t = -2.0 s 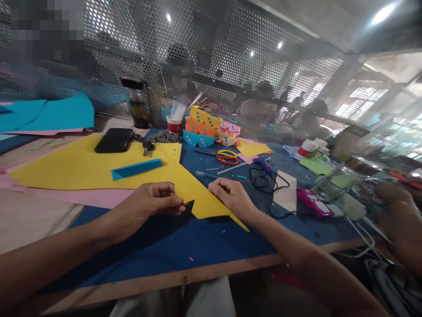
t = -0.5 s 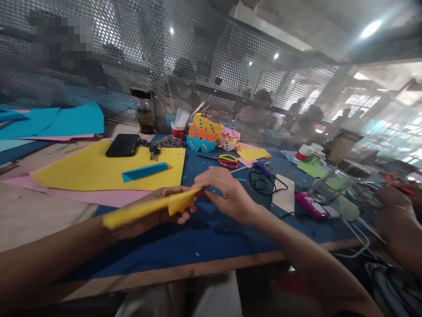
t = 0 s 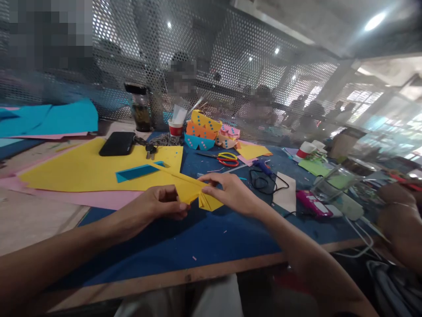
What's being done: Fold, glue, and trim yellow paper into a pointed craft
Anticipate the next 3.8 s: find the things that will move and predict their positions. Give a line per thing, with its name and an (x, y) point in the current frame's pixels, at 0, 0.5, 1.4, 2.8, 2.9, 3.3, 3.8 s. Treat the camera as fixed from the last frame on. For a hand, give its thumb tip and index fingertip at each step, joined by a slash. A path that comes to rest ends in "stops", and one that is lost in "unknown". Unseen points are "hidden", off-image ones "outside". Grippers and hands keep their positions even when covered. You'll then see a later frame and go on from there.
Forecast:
folded yellow paper craft with pointed ends: (196, 190) (196, 195) (200, 205) stops
left hand: (192, 207)/(190, 201) (190, 205)/(189, 203) (188, 217)/(196, 214) (193, 210)/(194, 219) (192, 210)/(193, 219) (195, 210)/(196, 219) (195, 210)/(195, 218)
right hand: (201, 189)/(194, 183) (197, 192)/(191, 187) (200, 201)/(197, 200) (209, 201)/(207, 202) (208, 201)/(205, 202) (201, 209)/(200, 211) (199, 211)/(200, 214)

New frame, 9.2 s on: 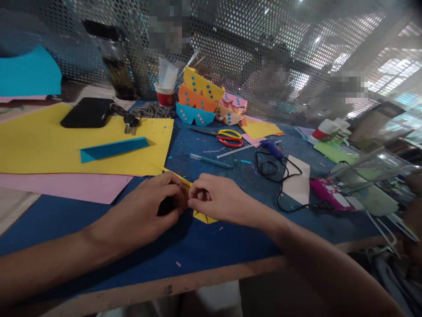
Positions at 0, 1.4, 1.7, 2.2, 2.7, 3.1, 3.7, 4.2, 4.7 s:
left hand: (184, 202)/(182, 211) (180, 204)/(179, 209) (181, 203)/(179, 210) (181, 201)/(183, 210) (175, 205)/(182, 212) (174, 209)/(180, 219) (174, 208)/(182, 217) (176, 205)/(184, 211) (183, 202)/(181, 209)
right hand: (188, 202)/(192, 204) (188, 203)/(194, 203) (189, 203)/(194, 203) (189, 204)/(192, 205) (190, 202)/(191, 205) (188, 203)/(189, 205) (187, 205)/(187, 203) (192, 201)/(191, 204) (197, 187)/(199, 187)

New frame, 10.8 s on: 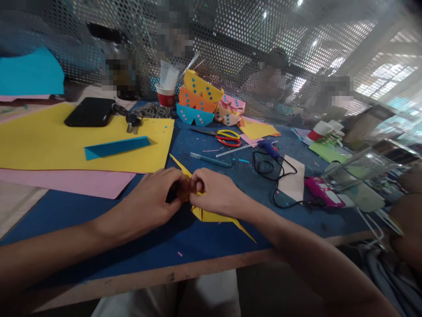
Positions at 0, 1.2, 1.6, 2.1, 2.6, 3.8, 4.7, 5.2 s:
folded yellow paper craft with pointed ends: (197, 203) (199, 198) (201, 201) (206, 172) (193, 149) (191, 162) (189, 164) (188, 164)
left hand: (182, 195)/(181, 194) (177, 194)/(181, 194) (176, 188)/(181, 188) (174, 177)/(177, 164) (189, 178)/(186, 167) (189, 177)/(185, 181) (187, 173)/(179, 184) (187, 174)/(181, 181)
right hand: (191, 198)/(192, 191) (193, 187)/(196, 183) (194, 188)/(200, 184) (210, 153)/(200, 153) (214, 148)/(207, 149) (203, 157)/(196, 158) (204, 159)/(195, 161) (202, 161)/(195, 161)

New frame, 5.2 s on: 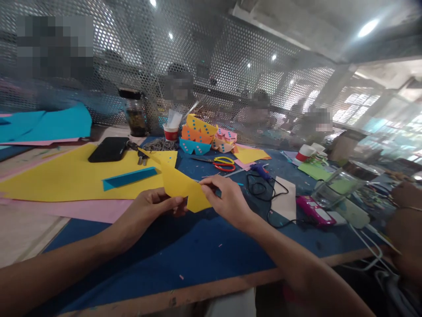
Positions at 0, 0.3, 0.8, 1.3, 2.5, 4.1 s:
folded yellow paper craft with pointed ends: (189, 190) (189, 192) (191, 192) (188, 185) (186, 184) (176, 185)
left hand: (189, 199)/(183, 207) (190, 201)/(184, 210) (191, 203)/(185, 208) (188, 200)/(183, 198) (182, 193)/(172, 201) (181, 191)/(180, 196)
right hand: (201, 187)/(196, 188) (196, 185)/(196, 191) (203, 178)/(198, 187) (200, 182)/(199, 185) (207, 181)/(203, 183) (190, 197)/(188, 193)

